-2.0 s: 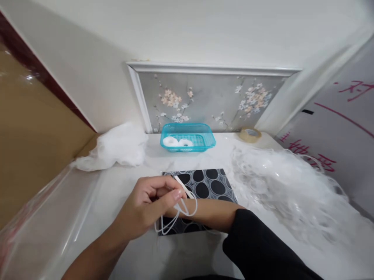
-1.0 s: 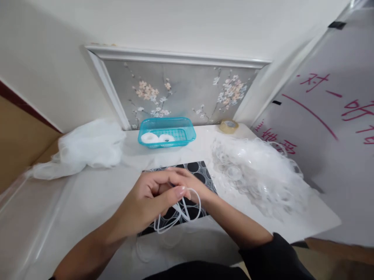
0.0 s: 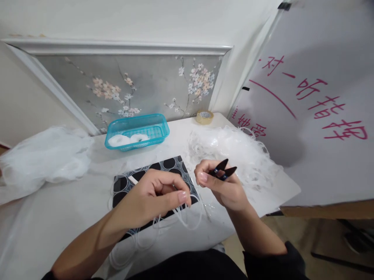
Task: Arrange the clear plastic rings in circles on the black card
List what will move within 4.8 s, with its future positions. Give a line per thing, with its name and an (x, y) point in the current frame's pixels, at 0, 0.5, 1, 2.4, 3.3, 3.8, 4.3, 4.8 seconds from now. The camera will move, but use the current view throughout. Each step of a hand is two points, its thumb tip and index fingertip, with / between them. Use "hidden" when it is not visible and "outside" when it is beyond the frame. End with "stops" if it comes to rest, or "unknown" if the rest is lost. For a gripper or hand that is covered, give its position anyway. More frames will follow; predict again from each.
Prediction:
bunch of thin white plastic loops: (184, 213) (185, 212) (183, 212) (178, 187) (150, 202) (138, 215) (108, 253) (76, 260)
dark blue thread snips: (221, 171) (220, 187) (215, 189) (214, 166) (197, 167) (184, 174) (164, 195) (163, 218)
left hand: (191, 193)/(188, 206) (191, 196)/(186, 208) (190, 195)/(185, 206) (183, 191)/(182, 196) (159, 171)/(162, 189) (147, 175)/(149, 196) (128, 193)/(123, 216) (82, 201)/(74, 229)
right hand: (198, 177)/(199, 184) (193, 197)/(192, 202) (190, 201)/(191, 205) (185, 178)/(192, 181) (170, 176)/(170, 172) (159, 186)/(162, 188) (135, 211)/(141, 206) (132, 210)/(138, 212)

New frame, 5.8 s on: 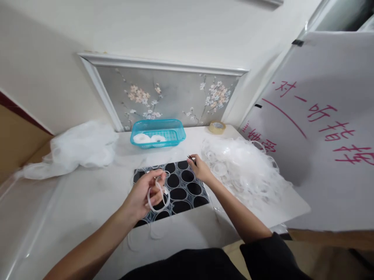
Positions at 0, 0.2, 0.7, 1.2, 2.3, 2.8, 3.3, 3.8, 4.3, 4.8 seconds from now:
bunch of thin white plastic loops: (158, 196) (152, 204) hidden hidden hidden hidden hidden hidden hidden hidden
dark blue thread snips: (192, 159) (187, 151) (187, 142) (189, 140) (192, 146) stops
white pen-shaped craft tool: (156, 184) (156, 184) (156, 184) (156, 184) (204, 191) (217, 213) (235, 210) (206, 171) (160, 167) (148, 170)
clear plastic sheet of rings: (172, 194) (172, 194) (172, 194) (172, 194) (172, 194) (170, 196) (171, 204) (171, 204) (165, 203) (160, 202)
left hand: (164, 169)/(162, 179) (157, 180)/(160, 190) (142, 158)/(147, 150) (155, 135)/(163, 121) (157, 152)/(158, 152) (137, 238)/(127, 246) (147, 206)/(146, 201) (138, 177)/(136, 181) (144, 193)/(144, 186) (143, 194)/(143, 187)
right hand: (188, 159)/(189, 158) (187, 152)/(187, 150) (189, 144)/(188, 140) (189, 142)/(189, 139) (204, 181)/(203, 171) (210, 201)/(215, 203) (221, 204)/(221, 198) (202, 168)/(202, 169) (152, 164)/(150, 174) (151, 171)/(147, 162)

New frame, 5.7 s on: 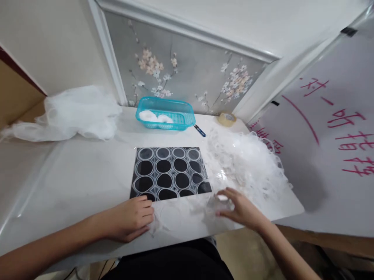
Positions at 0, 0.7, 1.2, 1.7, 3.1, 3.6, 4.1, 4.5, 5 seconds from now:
white pen-shaped craft tool: hidden (189, 147) (158, 150) (160, 152) (163, 158) (163, 157) (171, 145) (181, 158) (179, 158)
clear plastic sheet of rings: (171, 183) (168, 174) (167, 176) (167, 176) (168, 177) (168, 176) (166, 173) (169, 176) (170, 177)
left hand: (150, 227)/(146, 228) (135, 164)/(136, 159) (146, 179)/(144, 167) (146, 179)/(146, 169) (146, 180)/(146, 168) (145, 180)/(149, 168) (144, 179)/(148, 169) (159, 183)/(158, 168) (164, 180)/(162, 167)
right hand: (216, 204)/(215, 196) (190, 136)/(178, 144) (146, 151)/(152, 153) (145, 156)/(152, 159) (146, 158)/(147, 158) (147, 159)/(146, 160) (158, 137)/(156, 139) (164, 158)/(165, 161) (163, 158)/(162, 159)

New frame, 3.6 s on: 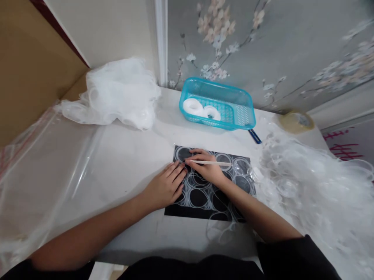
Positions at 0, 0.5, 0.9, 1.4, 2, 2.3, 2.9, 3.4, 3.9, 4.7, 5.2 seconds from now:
white pen-shaped craft tool: (208, 163) (225, 153) (232, 171) (228, 168) (231, 167) (249, 170) (240, 168) (286, 175) (266, 174) (307, 182) (285, 179)
clear plastic sheet of rings: (209, 187) (210, 186) (212, 188) (210, 187) (213, 189) (213, 186) (213, 185) (215, 186) (214, 183) (217, 185) (212, 181)
left hand: (183, 185)/(187, 171) (182, 185)/(187, 171) (199, 195)/(199, 173) (204, 190)/(201, 171) (199, 194)/(200, 171) (216, 193)/(217, 172) (221, 190)/(217, 171) (226, 195)/(220, 172) (243, 199)/(234, 175) (249, 198)/(230, 179) (250, 198)/(248, 175)
right hand: (188, 161)/(185, 161) (208, 138)/(204, 140) (209, 165)/(208, 167) (207, 163)/(204, 164) (225, 150)/(219, 149) (232, 162)/(229, 165) (224, 165)/(222, 166) (267, 158)/(260, 158) (248, 166)/(243, 168) (292, 165)/(282, 165) (267, 170)/(260, 171)

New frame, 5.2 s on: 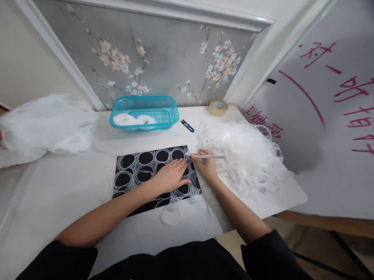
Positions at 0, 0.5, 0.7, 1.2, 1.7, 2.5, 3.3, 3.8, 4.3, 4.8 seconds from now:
white pen-shaped craft tool: (208, 156) (213, 150) (252, 119) (258, 152) (208, 161) (142, 173) (136, 177) (144, 168) (159, 175) (152, 205)
clear plastic sheet of rings: (155, 180) (157, 179) (156, 179) (156, 182) (156, 188) (153, 196) (152, 195) (148, 196) (155, 194) (157, 194)
left hand: (191, 182)/(188, 164) (192, 187)/(189, 164) (191, 183)/(188, 166) (151, 175)/(149, 165) (98, 215)/(98, 222) (125, 226)/(123, 207) (121, 227)/(123, 208) (119, 228)/(124, 208) (142, 220)/(142, 197) (143, 217)/(143, 196)
right hand: (194, 155)/(193, 157) (207, 145)/(202, 145) (236, 118)/(234, 120) (227, 153)/(224, 155) unknown

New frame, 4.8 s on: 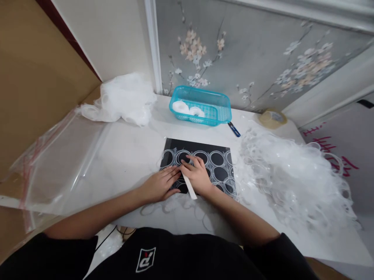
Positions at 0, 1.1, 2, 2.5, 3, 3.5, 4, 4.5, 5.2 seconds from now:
white pen-shaped craft tool: (189, 184) (220, 162) (224, 161) (221, 162) (216, 172) (257, 145) (240, 164) (260, 157) (233, 158)
left hand: (180, 191)/(182, 174) (197, 183)/(195, 170) (197, 156)/(195, 156) (195, 156)/(193, 157) (197, 174)/(196, 163) (193, 183)/(194, 171) (213, 187)/(213, 170) (212, 180)/(212, 165) (213, 181)/(212, 166)
right hand: (183, 168)/(179, 169) (203, 162)/(200, 162) (210, 159)/(207, 158) (203, 161)/(201, 160) (202, 164)/(198, 165) (239, 135)/(234, 136) (222, 158)/(220, 160) (253, 150)/(245, 154) (219, 157)/(216, 157)

